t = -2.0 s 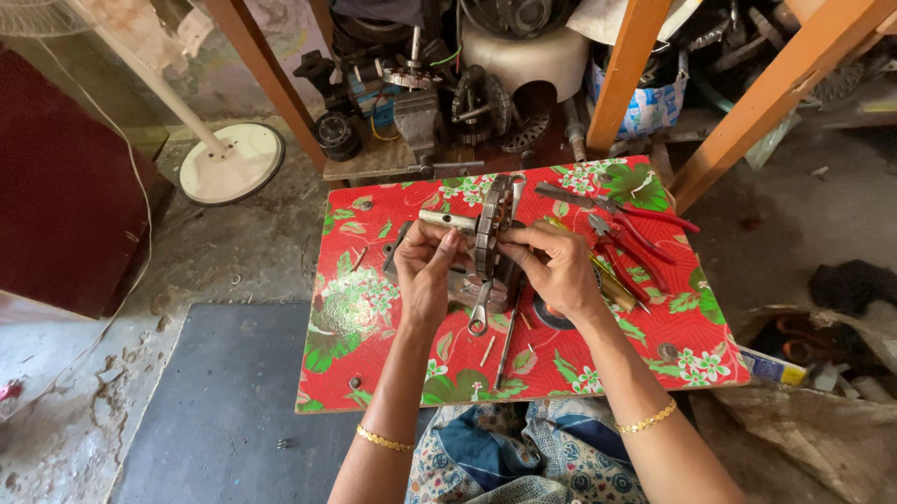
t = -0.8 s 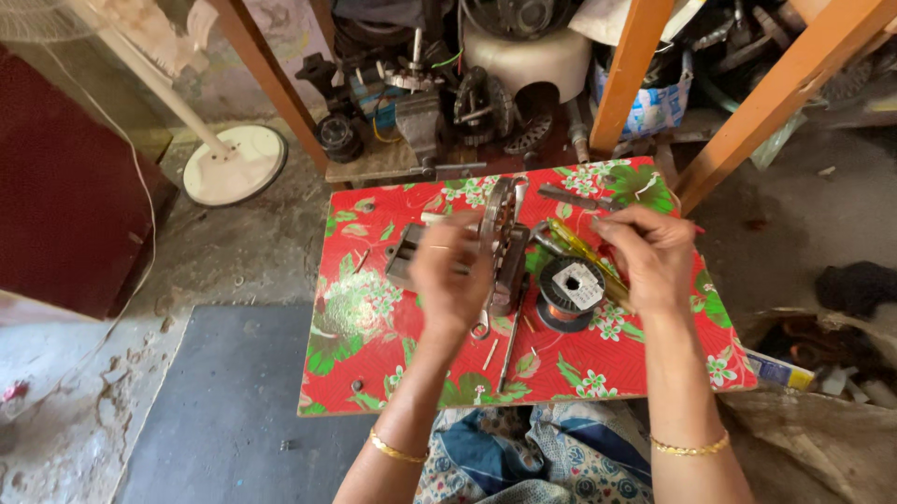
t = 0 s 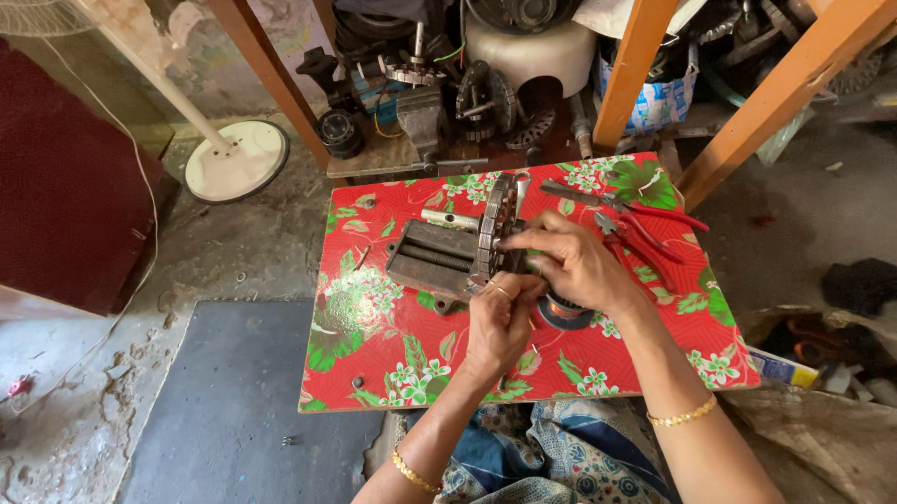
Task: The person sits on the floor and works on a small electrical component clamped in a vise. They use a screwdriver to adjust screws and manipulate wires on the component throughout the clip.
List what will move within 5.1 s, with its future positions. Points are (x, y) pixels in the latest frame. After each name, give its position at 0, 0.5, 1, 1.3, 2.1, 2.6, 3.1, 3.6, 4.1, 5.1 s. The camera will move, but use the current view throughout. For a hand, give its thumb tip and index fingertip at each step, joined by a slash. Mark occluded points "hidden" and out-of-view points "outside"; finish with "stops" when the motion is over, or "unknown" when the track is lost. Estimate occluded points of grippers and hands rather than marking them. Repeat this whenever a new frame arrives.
thin copper wire: (510, 263) (492, 248) (492, 239) (507, 232) (587, 272) (519, 262) (497, 242) (497, 237) (491, 221) (552, 236)
left hand: (528, 290)/(537, 283) (468, 238)/(473, 238) (465, 222)/(468, 228) (467, 215)/(469, 219) (559, 278)/(563, 239) (539, 282)/(539, 278) (487, 249)/(493, 251) (447, 209)/(455, 216) (459, 210)/(462, 219) (467, 229)/(462, 211)
right hand: (532, 261)/(507, 242) (507, 254)/(506, 243) (508, 255)/(507, 242) (520, 242)/(518, 237) (600, 281)/(601, 286) (534, 261)/(513, 243) (513, 248)/(511, 236) (512, 244)/(517, 237) (519, 234)/(522, 232) (579, 241)/(580, 242)

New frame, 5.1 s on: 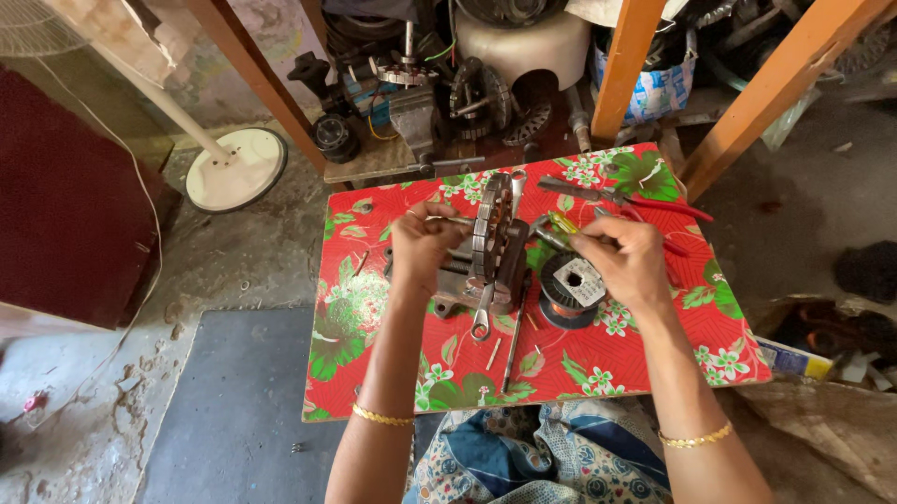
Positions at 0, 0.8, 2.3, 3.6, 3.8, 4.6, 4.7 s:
thin copper wire: (547, 235) (529, 248) (544, 235) (486, 241) (492, 242) (596, 236) (609, 240)
left hand: (461, 231)/(455, 213) (525, 266)/(530, 258) (456, 219)/(450, 209) (461, 229)/(462, 233) (452, 220)/(452, 226) (449, 233)/(445, 222) (505, 256)/(502, 229)
right hand: (574, 239)/(575, 240) (544, 255)/(535, 243) (570, 241)/(570, 250) (504, 255)/(500, 243) (508, 252)/(509, 246) (609, 240)/(608, 243) (620, 240)/(618, 241)

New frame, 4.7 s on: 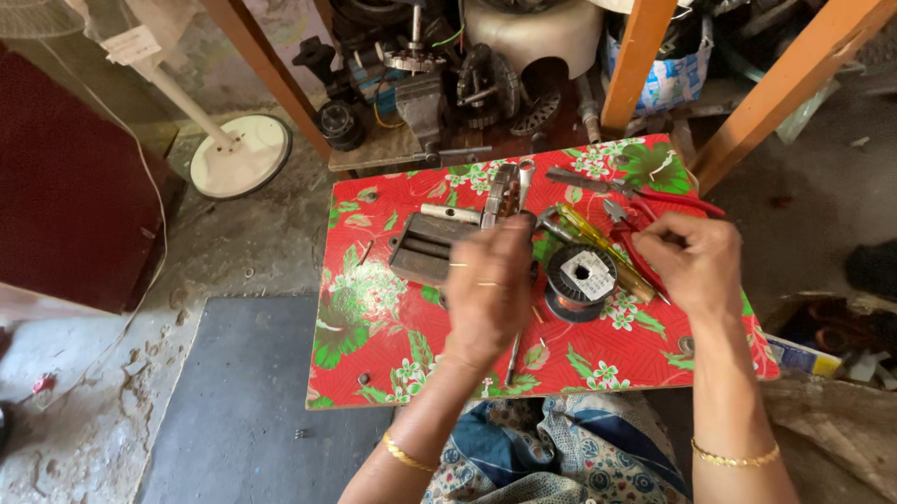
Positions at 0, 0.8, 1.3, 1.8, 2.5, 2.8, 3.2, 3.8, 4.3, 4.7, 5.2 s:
thin copper wire: (625, 237) (514, 263) (497, 240) (505, 234) (542, 220) (586, 259) (589, 273) (499, 237) (506, 233) (521, 221) (571, 231)
left hand: (517, 252)/(515, 225) (522, 287)/(525, 287) (466, 225)/(469, 230) (470, 216)/(469, 220) (475, 211)/(470, 211) (433, 205)/(427, 200) (576, 293)/(580, 267) (478, 236)/(489, 233) (466, 210)/(471, 209) (471, 206)/(470, 210) (448, 211)/(441, 208)
right hand: (637, 237)/(635, 238) (523, 266)/(514, 249) (514, 252)/(512, 239) (525, 239)/(529, 242) (561, 229)/(563, 238) (601, 262)/(604, 270) (603, 283)/(608, 286) (520, 247)/(516, 236) (521, 242)/(521, 238) (537, 227)/(537, 233) (587, 235)/(584, 233)

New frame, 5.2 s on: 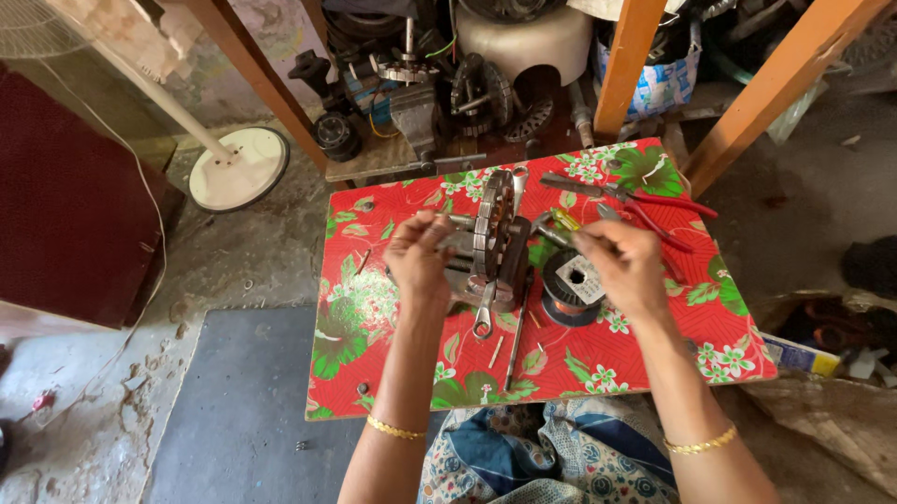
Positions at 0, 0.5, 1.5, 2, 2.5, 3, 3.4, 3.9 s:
thin copper wire: (561, 235) (575, 267) (493, 245) (499, 233) (540, 225) (568, 271) (516, 264) (486, 243)
left hand: (440, 219)/(433, 217) (558, 276)/(561, 252) (476, 250)/(483, 259) (447, 211)/(453, 220) (460, 214)/(459, 217) (558, 290)/(561, 258) (513, 279)/(522, 272) (465, 231)/(471, 230)
right hand: (576, 239)/(573, 237) (597, 277)/(592, 273) (509, 274)/(510, 241) (516, 242)/(512, 236) (560, 233)/(555, 233) (590, 278)/(586, 277) (532, 268)/(507, 250) (503, 259)/(502, 245)

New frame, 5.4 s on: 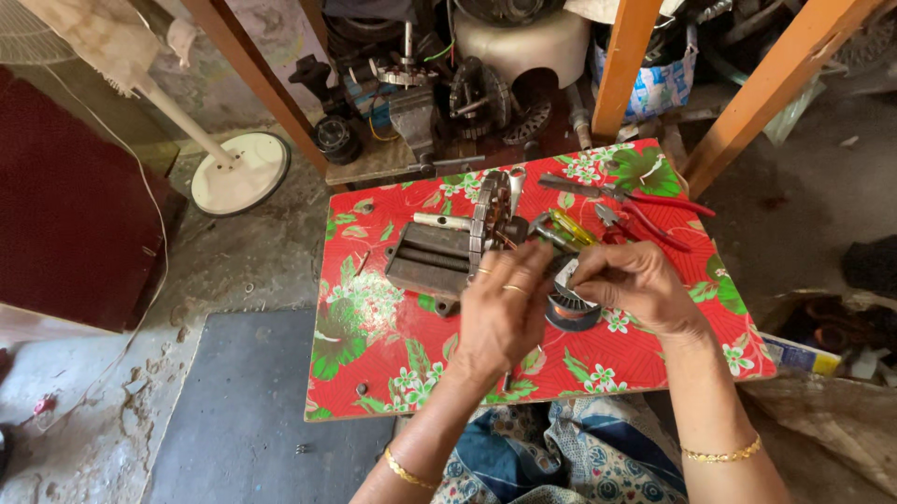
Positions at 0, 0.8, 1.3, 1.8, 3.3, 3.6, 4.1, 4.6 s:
thin copper wire: (566, 280) (552, 231) (523, 239) (602, 205) (483, 238) (481, 238) (484, 244) (473, 248)
left hand: (541, 284)/(541, 252) (522, 282)/(522, 277) (520, 283)/(522, 278) (525, 280)/(521, 277) (464, 229)/(469, 235) (459, 233)/(463, 243) (462, 240)/(466, 250) (456, 233)/(461, 245)
right hand: (582, 291)/(578, 287) (577, 205)/(582, 203) (540, 216)/(532, 196) (673, 132)/(686, 110) (500, 250)/(497, 239) (500, 248)/(496, 239) (504, 251)/(499, 242) (478, 262)/(499, 241)

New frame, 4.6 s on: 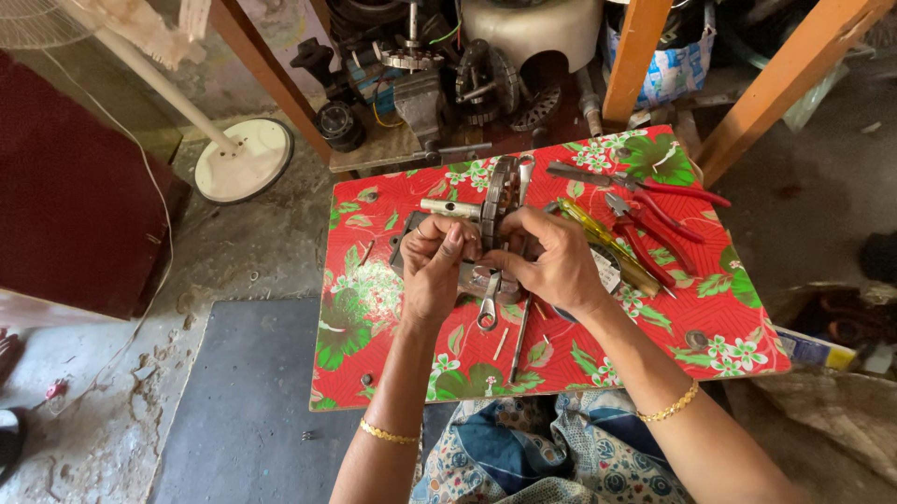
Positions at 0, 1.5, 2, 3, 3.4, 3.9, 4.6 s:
round motor stator with shaft: (499, 206) (499, 206) (499, 206) (499, 206) (506, 205) (502, 215) (507, 179)
thin copper wire: (476, 245) (497, 206) (525, 216) (531, 236) (533, 233) (535, 234) (537, 224)
left hand: (459, 230)/(464, 241) (463, 194)/(467, 209) (471, 206)/(461, 198) (506, 213)/(483, 199) (514, 208)/(488, 195) (514, 237)/(475, 211) (519, 174)/(485, 172)
right hand: (482, 259)/(504, 237) (516, 208)/(525, 216) (540, 220)/(546, 227) (542, 239)/(551, 241) (544, 236)/(551, 236) (548, 234)/(552, 238) (546, 227)/(548, 233)

